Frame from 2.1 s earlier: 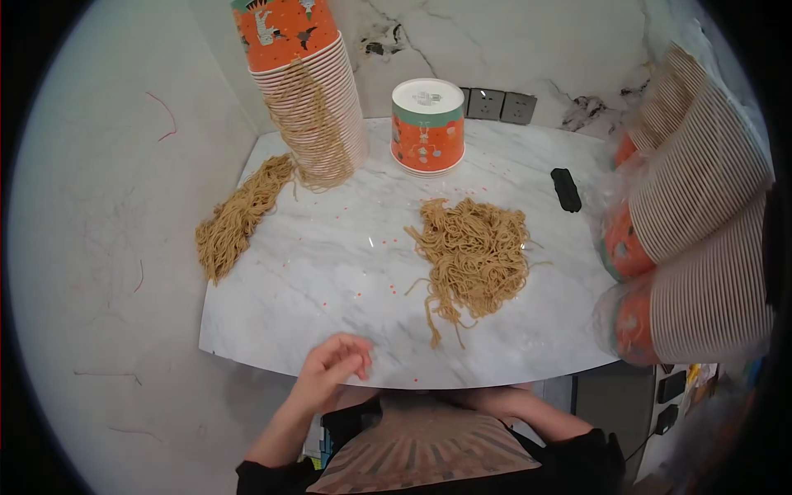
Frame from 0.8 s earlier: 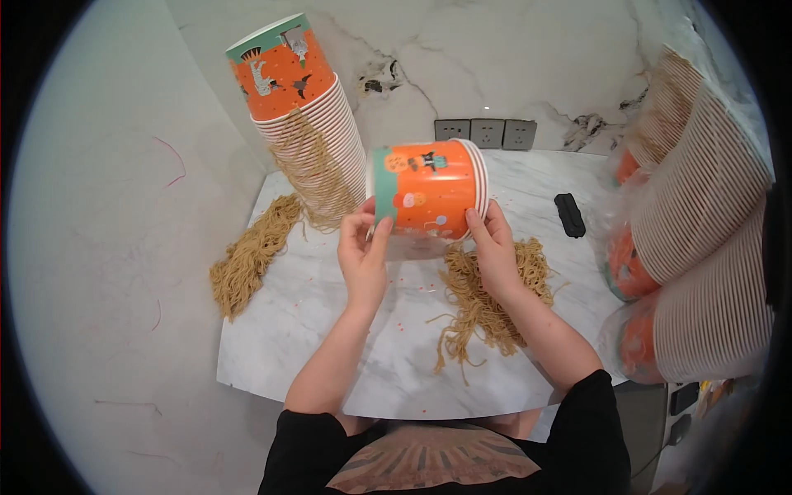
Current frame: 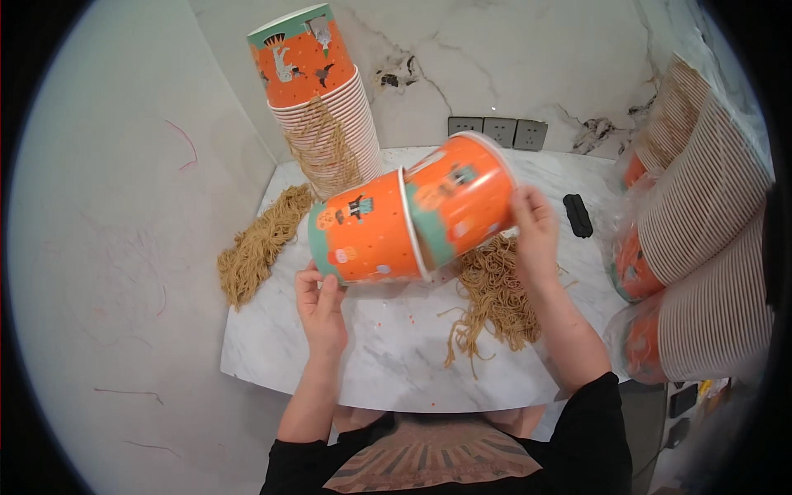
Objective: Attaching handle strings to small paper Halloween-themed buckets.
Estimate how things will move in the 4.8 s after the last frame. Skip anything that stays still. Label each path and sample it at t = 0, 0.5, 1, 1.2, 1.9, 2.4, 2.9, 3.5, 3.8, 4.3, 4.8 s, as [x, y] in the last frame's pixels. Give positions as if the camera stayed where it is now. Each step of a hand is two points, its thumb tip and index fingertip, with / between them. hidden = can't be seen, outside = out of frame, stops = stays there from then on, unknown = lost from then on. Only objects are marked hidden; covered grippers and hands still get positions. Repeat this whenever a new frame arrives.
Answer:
orange paper Halloween bucket: [369, 231] [393, 247] [383, 250] [382, 252] [387, 250] [390, 258] stops
short stack of orange paper buckets: [460, 196] [491, 147] stops
tan handle string: hidden hidden hidden hidden [485, 242] [487, 265] [517, 271] [580, 278] [475, 320] [465, 356] [426, 354]
left hand: [329, 278]/[322, 278] [329, 279]/[342, 276] [330, 282]/[343, 282] [335, 282]/[341, 280] [352, 288]/[347, 277] [485, 312]/[471, 255] [494, 290]/[495, 276] [492, 330]/[485, 282] [468, 327]/[473, 303] [346, 431]/[364, 426] [404, 388]/[416, 376]
right hand: [514, 192]/[503, 193] [499, 155]/[498, 147] [476, 213]/[475, 205] [468, 284]/[474, 276] [499, 244]/[497, 243] [507, 273]/[506, 261] [543, 268]/[542, 263] [602, 255]/[601, 245] [492, 320]/[492, 312] [569, 217]/[557, 238] [499, 306]/[492, 274]

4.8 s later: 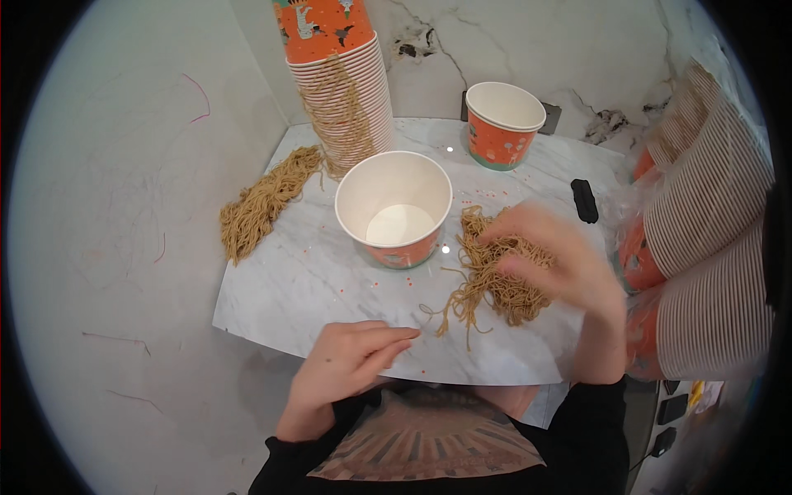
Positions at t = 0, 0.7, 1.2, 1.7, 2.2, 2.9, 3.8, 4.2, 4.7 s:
orange paper Halloween bucket: [395, 209] [395, 209] [395, 209] [474, 244] [489, 230] [470, 228] [466, 237] [464, 244] [451, 310]
tan handle string: [428, 313] [418, 332] [455, 299] [490, 227] [474, 242] [465, 249] [458, 254] [466, 251] [475, 260]
left hand: [401, 346]/[414, 335] [411, 332]/[415, 357] [364, 242]/[383, 220] [458, 223]/[463, 183] [451, 260]/[446, 205] [448, 276]/[453, 229] [451, 266]/[463, 254] [447, 262]/[447, 255] [432, 268]/[438, 268]
right hand: [508, 268]/[503, 236] [431, 343]/[422, 327] [473, 305]/[467, 295] [500, 239]/[504, 227] [480, 248]/[480, 230] [472, 262]/[471, 243] [474, 269]/[467, 247] [490, 267]/[479, 244] [500, 260]/[493, 242]

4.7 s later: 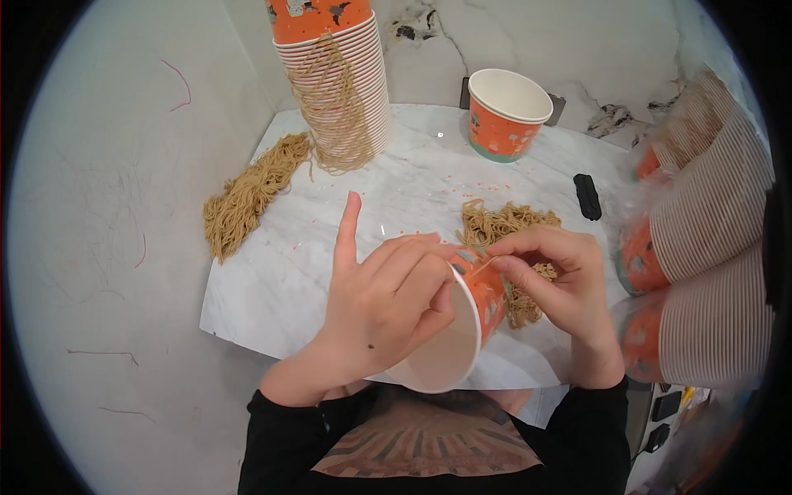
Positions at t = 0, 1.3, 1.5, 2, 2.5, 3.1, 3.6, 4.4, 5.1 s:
orange paper Halloween bucket: [454, 324] [441, 368] [459, 381] [474, 354] [454, 353] [450, 340] [444, 342] stops
tan handle string: [478, 269] [446, 338] [452, 337] [452, 281] [431, 268] [436, 251] [431, 247] [429, 251] [424, 250]
left hand: [431, 278]/[439, 279] [384, 353]/[399, 344] [399, 356]/[399, 359] [438, 279]/[457, 257] [417, 274]/[412, 268] [424, 246]/[421, 236] [430, 255]/[425, 244] [419, 254]/[420, 244] [424, 261]/[428, 243]
right hand: [504, 266]/[497, 248] [475, 344]/[475, 335] [475, 334]/[474, 330] [462, 284]/[460, 283] [469, 273]/[462, 270] [461, 240]/[463, 233] [448, 248]/[450, 238] [456, 243]/[457, 237] [447, 253]/[443, 243]

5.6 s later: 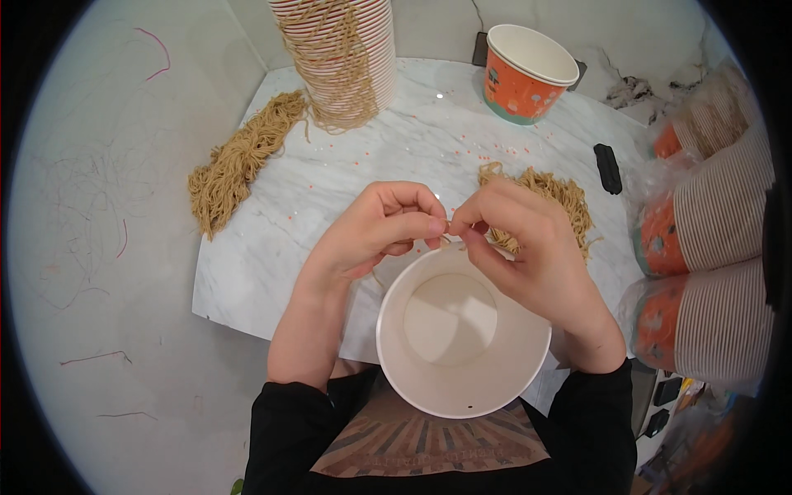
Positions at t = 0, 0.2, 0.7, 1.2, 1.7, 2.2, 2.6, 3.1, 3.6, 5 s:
tan handle string: [448, 235] [450, 235] [454, 226] [452, 231] [448, 239] [441, 252] [437, 252] [459, 242] [469, 218] [468, 208]
left hand: [435, 227]/[440, 226] [436, 221]/[442, 222] [446, 230]/[445, 221] [444, 221]/[444, 217] [444, 229]/[447, 221] [438, 241]/[453, 236] [432, 253]/[446, 249] [459, 224]/[466, 220] [461, 208]/[462, 197] [453, 204]/[448, 196]
right hand: [475, 237]/[469, 228] [468, 248]/[469, 234] [465, 238]/[468, 225] [463, 240]/[463, 226] [472, 250]/[474, 242] [469, 266]/[465, 255] [472, 268]/[462, 252] [488, 250]/[479, 227] [490, 211]/[487, 203] [478, 205]/[479, 201]

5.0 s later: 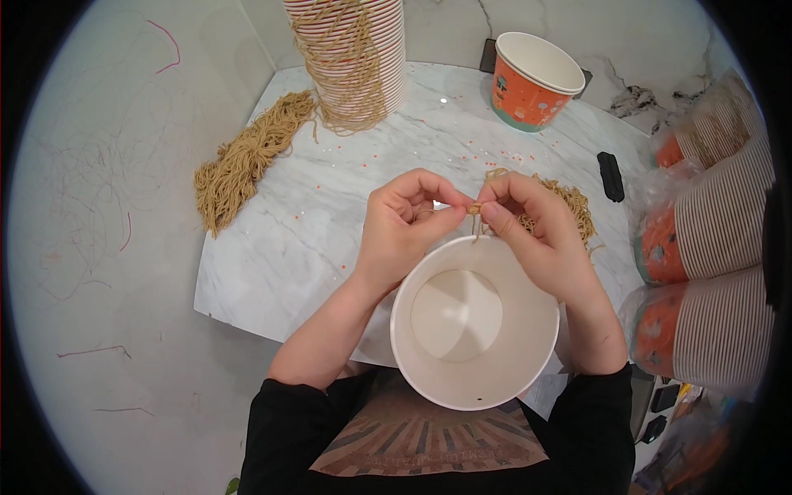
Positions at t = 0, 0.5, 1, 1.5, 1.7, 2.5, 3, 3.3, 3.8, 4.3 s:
tan handle string: [475, 213] [475, 217] [463, 212] [480, 220] [479, 216] [461, 226] [446, 221] [442, 212] [463, 213] [467, 220]
left hand: [461, 208]/[456, 200] [463, 209]/[466, 209] [448, 190]/[453, 203] [469, 214]/[474, 198] [464, 221]/[467, 206] [453, 204]/[456, 191] [438, 185]/[449, 172] [408, 176]/[413, 173] [440, 205]/[443, 193] [458, 216]/[459, 205]
right hand: [486, 210]/[486, 205] [483, 216]/[487, 210] [483, 232]/[497, 222] [490, 228]/[502, 220] [492, 228]/[505, 222] [505, 242]/[517, 234] [469, 229]/[472, 217] [472, 228]/[467, 231] stops

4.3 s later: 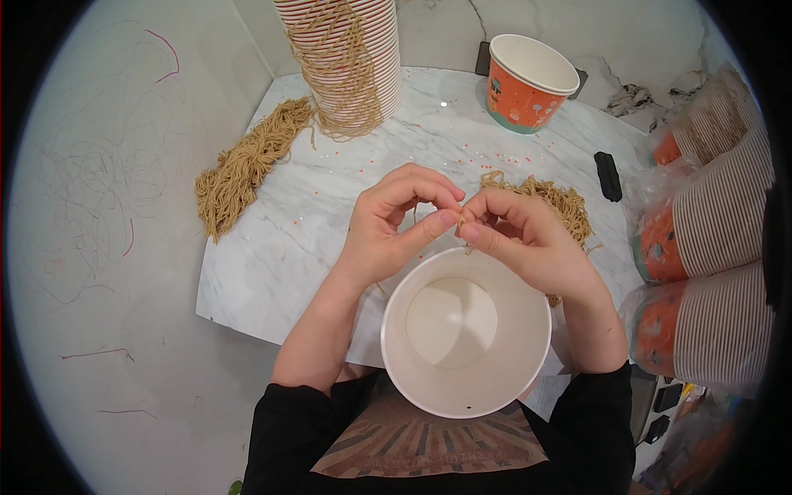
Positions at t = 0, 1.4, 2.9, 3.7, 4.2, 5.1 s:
orange paper Halloween bucket: [465, 332] [466, 332] [466, 322] [469, 317] [468, 310] [465, 249]
tan handle string: [460, 223] [471, 224] [447, 212] [472, 206] [545, 171] [568, 218]
left hand: [451, 219]/[452, 208] [445, 198]/[455, 180] [436, 191]/[429, 184] [461, 239]/[455, 221] [455, 229]/[460, 222] [414, 169]/[411, 158]
right hand: [465, 231]/[463, 237] [469, 205]/[466, 211] [463, 221]/[464, 233] [488, 172]/[474, 184] [638, 128]/[624, 118] [657, 185]/[646, 183]

